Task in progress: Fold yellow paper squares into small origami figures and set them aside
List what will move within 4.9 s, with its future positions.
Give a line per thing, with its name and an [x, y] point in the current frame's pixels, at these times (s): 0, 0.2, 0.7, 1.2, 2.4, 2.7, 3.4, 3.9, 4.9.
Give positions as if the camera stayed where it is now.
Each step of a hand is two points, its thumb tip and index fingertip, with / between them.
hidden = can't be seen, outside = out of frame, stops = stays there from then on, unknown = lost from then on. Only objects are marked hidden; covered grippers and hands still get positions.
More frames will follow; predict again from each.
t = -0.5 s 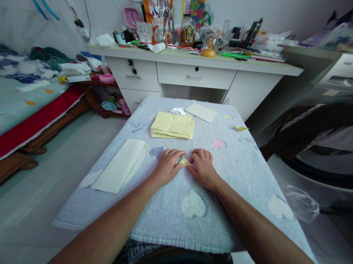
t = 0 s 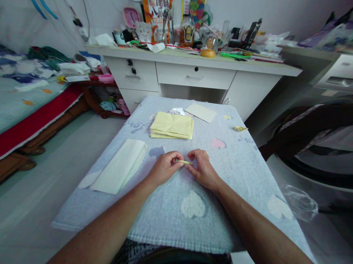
left hand: [184, 163]/[183, 163] [184, 162]/[182, 163] [186, 163]/[183, 164] [185, 165]/[185, 164] [186, 162]/[183, 162] [188, 164]/[184, 163] [185, 164]/[183, 165] [188, 169]/[184, 164] [184, 162]/[182, 157]
right hand: [187, 164]/[188, 160] [187, 162]/[188, 165] [188, 161]/[189, 165] [189, 161]/[190, 163] [185, 167]/[188, 172] [187, 164]/[188, 168] [186, 165]/[189, 167] [186, 166]/[189, 167] [191, 166]/[184, 161]

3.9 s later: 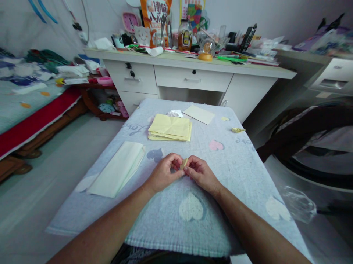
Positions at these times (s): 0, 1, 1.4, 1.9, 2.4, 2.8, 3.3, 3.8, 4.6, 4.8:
left hand: [186, 171]/[182, 166] [182, 164]/[180, 159] [183, 166]/[179, 156] [187, 169]/[183, 158] [185, 167]/[185, 169] [186, 169]/[183, 171] [186, 169]/[184, 170] [179, 163]/[180, 164] [180, 172]/[184, 169] [181, 170]/[183, 169]
right hand: [184, 168]/[187, 169] [189, 169]/[182, 163] [188, 169]/[183, 159] [184, 166]/[186, 167] [184, 168]/[187, 169] [185, 169]/[187, 172] [185, 167]/[187, 171] [190, 173]/[186, 165] [185, 171]/[184, 166] [186, 169]/[184, 167]

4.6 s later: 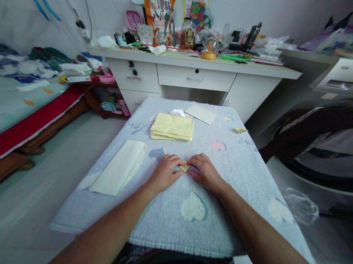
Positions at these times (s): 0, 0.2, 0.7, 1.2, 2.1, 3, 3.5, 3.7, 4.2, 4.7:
left hand: [182, 172]/[186, 168] [183, 170]/[185, 169] [184, 168]/[183, 170] [183, 166]/[183, 169] [181, 166]/[181, 168] [181, 164]/[180, 167] [181, 164]/[180, 163] [181, 164]/[181, 162] [183, 165]/[183, 165] [186, 169]/[186, 167]
right hand: [187, 171]/[186, 166] [188, 169]/[186, 167] [187, 167]/[186, 169] [185, 167]/[185, 168] [185, 165]/[186, 167] [188, 163]/[189, 166] [187, 164]/[190, 165] [188, 164]/[190, 164] [186, 166]/[187, 165] [189, 164]/[190, 168]

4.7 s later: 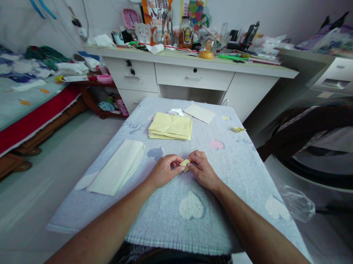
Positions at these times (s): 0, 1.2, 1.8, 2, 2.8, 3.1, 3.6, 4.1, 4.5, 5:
small folded yellow paper: [185, 165] [186, 162] [186, 165] [186, 168] [187, 171] [187, 172] [187, 172] [184, 167] [184, 169] [185, 164]
right hand: [187, 163]/[188, 167] [184, 168]/[183, 160] [186, 164]/[187, 164] [185, 165]/[188, 166] [187, 165]/[188, 167] [186, 166]/[188, 169] [185, 166]/[188, 167] [182, 170]/[184, 170] [183, 169]/[185, 173] [183, 166]/[185, 168]

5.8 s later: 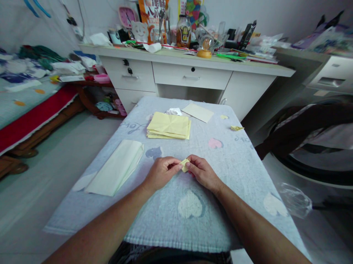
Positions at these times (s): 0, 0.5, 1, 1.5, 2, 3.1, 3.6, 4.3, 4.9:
small folded yellow paper: [185, 164] [185, 163] [184, 165] [182, 166] [183, 167] [185, 167] [183, 171] [183, 168] [183, 167]
right hand: [185, 163]/[186, 168] [182, 167]/[184, 167] [181, 169]/[184, 173] [184, 165]/[185, 171] [185, 164]/[187, 169] [190, 168]/[185, 167] [188, 172]/[184, 171] [186, 169]/[185, 170] [186, 167]/[186, 170]

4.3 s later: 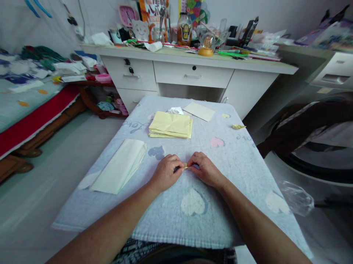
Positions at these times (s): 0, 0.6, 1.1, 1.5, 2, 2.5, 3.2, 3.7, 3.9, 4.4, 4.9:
small folded yellow paper: [185, 166] [185, 166] [185, 166] [184, 166] [184, 166] [184, 167] [185, 162] [184, 160] stops
left hand: [183, 168]/[184, 171] [183, 167]/[182, 170] [183, 166]/[181, 170] [182, 165]/[180, 168] [182, 165]/[181, 164] [185, 168]/[183, 166] [184, 165]/[185, 164] [185, 164]/[185, 159] stops
right hand: [188, 168]/[188, 169] [188, 166]/[188, 168] [188, 166]/[188, 168] [187, 164]/[189, 167] [187, 164]/[189, 166] [188, 170]/[186, 165] [189, 167]/[187, 162] [189, 163]/[185, 161] [190, 162]/[187, 159] [187, 162]/[181, 162] [188, 162]/[190, 154]

